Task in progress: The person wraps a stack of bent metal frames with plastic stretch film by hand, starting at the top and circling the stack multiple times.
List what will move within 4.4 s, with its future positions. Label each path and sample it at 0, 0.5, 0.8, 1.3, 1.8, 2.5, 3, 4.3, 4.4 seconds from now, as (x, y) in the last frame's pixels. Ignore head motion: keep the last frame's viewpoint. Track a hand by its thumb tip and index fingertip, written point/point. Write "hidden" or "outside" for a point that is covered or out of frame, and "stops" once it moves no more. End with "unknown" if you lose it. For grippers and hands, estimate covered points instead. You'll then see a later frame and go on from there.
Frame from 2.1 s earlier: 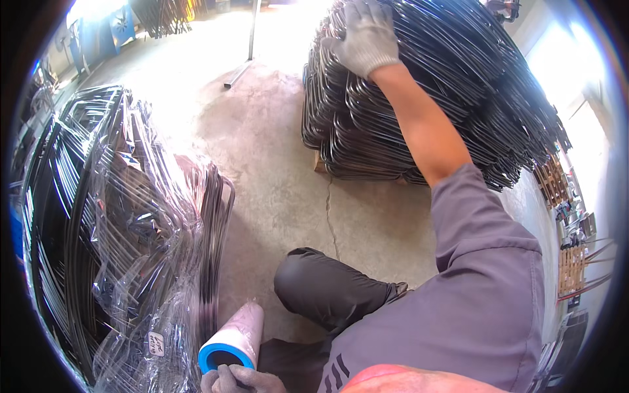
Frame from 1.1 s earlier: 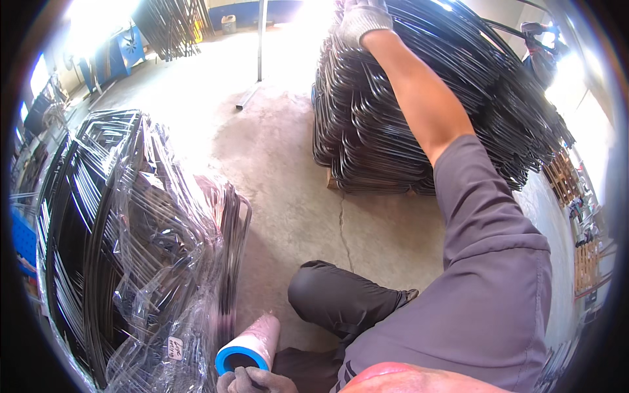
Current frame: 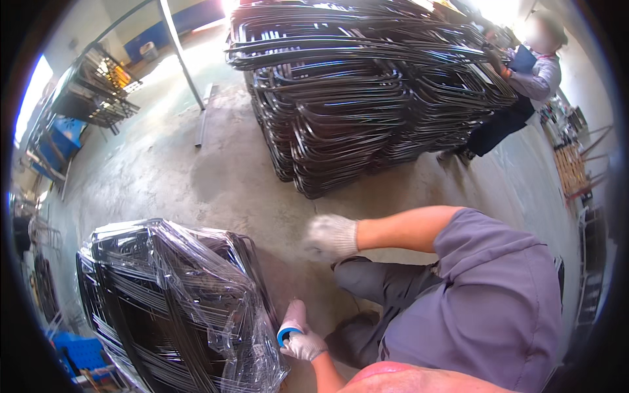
roll of clear stretch film with blue ends: (293, 321) (300, 318) (356, 304) (449, 252) (469, 252) (476, 252) (488, 240) (501, 239) (510, 246)
left hand: (302, 329)/(296, 336) (295, 327)/(285, 334) (339, 321)/(322, 326) (461, 280)/(444, 271) (482, 249)/(451, 249) (477, 249)/(460, 237) (525, 253)/(507, 238) (492, 278)/(481, 253) (493, 282)/(487, 255)
right hand: (317, 252)/(318, 248) (443, 271)/(443, 265) (444, 290)/(440, 282) (473, 225)/(461, 231) (499, 238)/(489, 240) (500, 241)/(492, 248) (502, 234)/(491, 236) (525, 222)/(516, 219) (531, 226)/(524, 218)

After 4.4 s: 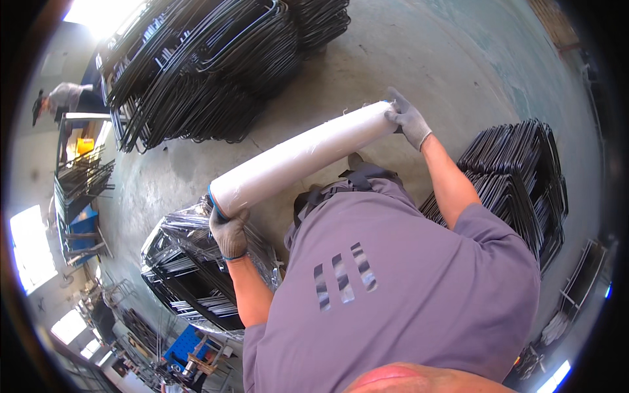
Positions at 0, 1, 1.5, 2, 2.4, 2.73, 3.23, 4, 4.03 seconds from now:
roll of clear stretch film with blue ends: (303, 158) (356, 94) (364, 78) (356, 92) (356, 88) (357, 86) (358, 87) (359, 94) (359, 93)
left hand: (247, 207)/(233, 192) (305, 120)/(297, 115) (327, 95)/(318, 96) (328, 108)/(321, 113) (333, 103)/(325, 103) (341, 94)/(332, 91) (345, 95)/(339, 93) (347, 103)/(342, 100) (347, 103)/(342, 100)
right hand: (387, 108)/(385, 97) (410, 67)/(410, 70) (403, 59)/(404, 65) (382, 69)/(383, 71) (377, 67)/(378, 66) (374, 68)/(374, 69) (369, 78)/(370, 75) (362, 83)/(363, 83) (362, 82)/(361, 82)

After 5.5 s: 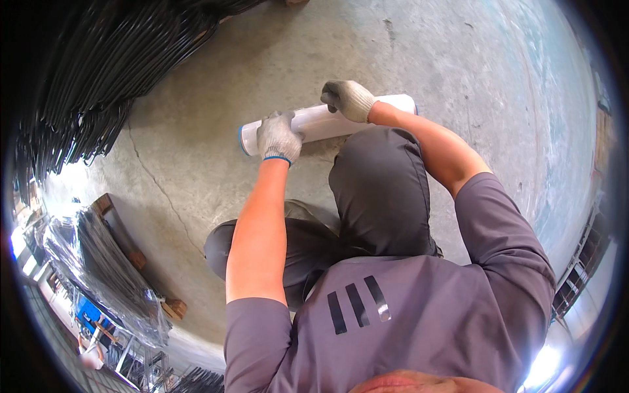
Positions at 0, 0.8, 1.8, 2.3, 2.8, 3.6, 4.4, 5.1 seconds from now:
roll of clear stretch film with blue ends: (324, 123) (323, 131) (324, 131) (336, 104) (319, 108) (295, 92) (238, 165) (271, 92)
left hand: (299, 134)/(291, 117) (264, 147)/(252, 141) (267, 146)/(256, 135) (272, 132)/(269, 129) (266, 133)/(268, 128) (233, 127)/(235, 131) (129, 180)/(190, 73) (159, 151)/(171, 142)
right hand: (329, 105)/(326, 102) (297, 113)/(305, 112) (287, 130)/(282, 121) (302, 123)/(292, 114) (339, 91)/(321, 77) (308, 97)/(299, 72) unknown

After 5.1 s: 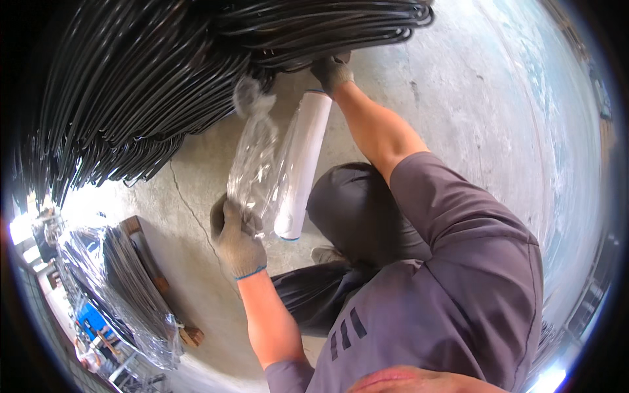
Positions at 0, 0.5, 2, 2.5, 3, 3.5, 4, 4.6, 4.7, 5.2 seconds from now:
roll of clear stretch film with blue ends: (304, 164) (304, 164) (304, 164) (304, 164) (304, 164) (304, 164) (304, 164) (304, 164) (304, 164) (273, 165)
left hand: (223, 211)/(230, 204) (257, 163)/(255, 153) (285, 97)/(279, 94) (284, 107)/(276, 98) (295, 123)/(285, 116) (281, 112)/(276, 111) (280, 110)/(283, 115) (290, 118)/(288, 122) (287, 119)/(281, 120) (254, 210)/(251, 223)
right hand: (301, 76)/(298, 65) (296, 87)/(296, 77) (305, 90)/(305, 88) (309, 105)/(310, 102) (292, 125)/(286, 122) (288, 102)/(287, 98) (282, 104)/(280, 99) (296, 98)/(298, 104) (300, 87)/(302, 84) (292, 118)/(295, 101)

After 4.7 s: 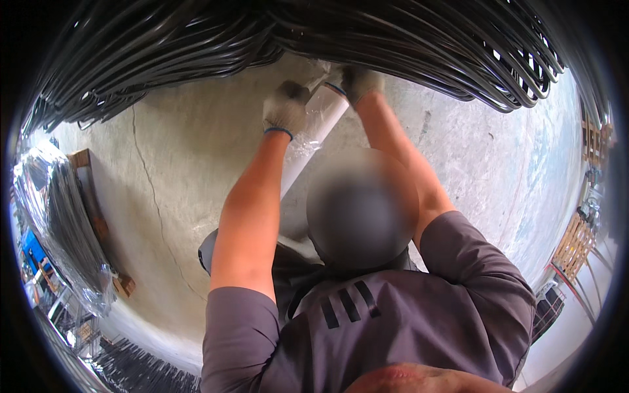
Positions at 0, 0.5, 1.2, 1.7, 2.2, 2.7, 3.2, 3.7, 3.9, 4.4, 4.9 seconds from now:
roll of clear stretch film with blue ends: (309, 138) (266, 139) (270, 170) (256, 261) (223, 296) (125, 323) (58, 281) (43, 281) hidden hidden hidden
left hand: (309, 94)/(302, 90) (227, 169)/(218, 180) (215, 169)/(211, 178) (174, 226)/(170, 223) (161, 211)/(153, 185) (78, 206)/(83, 175) (41, 187)/(47, 153) unknown
right hand: (342, 64)/(345, 61) (314, 92)/(327, 73) (366, 118)/(373, 125) (402, 198)/(408, 213) (389, 285)/(387, 292) (275, 340)/(267, 349) (176, 321)/(173, 322) (147, 300)/(144, 299) (127, 297)/(131, 293) (111, 274)/(115, 270) (98, 241)/(100, 235)

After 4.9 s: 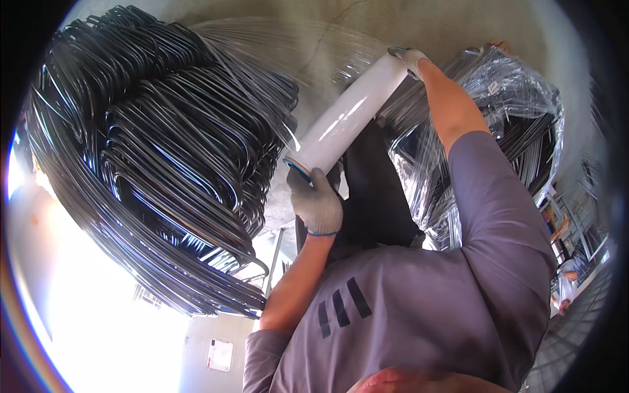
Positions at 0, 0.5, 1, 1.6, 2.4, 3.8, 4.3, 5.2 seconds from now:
roll of clear stretch film with blue ends: (347, 115) (338, 139) (313, 154) (283, 177) (273, 193) (256, 226) (252, 232) (261, 241)
left hand: (315, 174)/(297, 168) (317, 190)/(301, 181) (295, 202)/(282, 194) (282, 212)/(272, 205) (264, 230)/(251, 223) (241, 260)/(233, 253) (243, 266)/(233, 260) (252, 271)/(244, 264)
right hand: (390, 52)/(397, 60) (376, 80)/(385, 84) (349, 98)/(356, 99) (316, 127)/(319, 129) (310, 151)/(313, 151) (300, 197)/(306, 194) (285, 205)/(294, 199) (300, 218)/(301, 216)

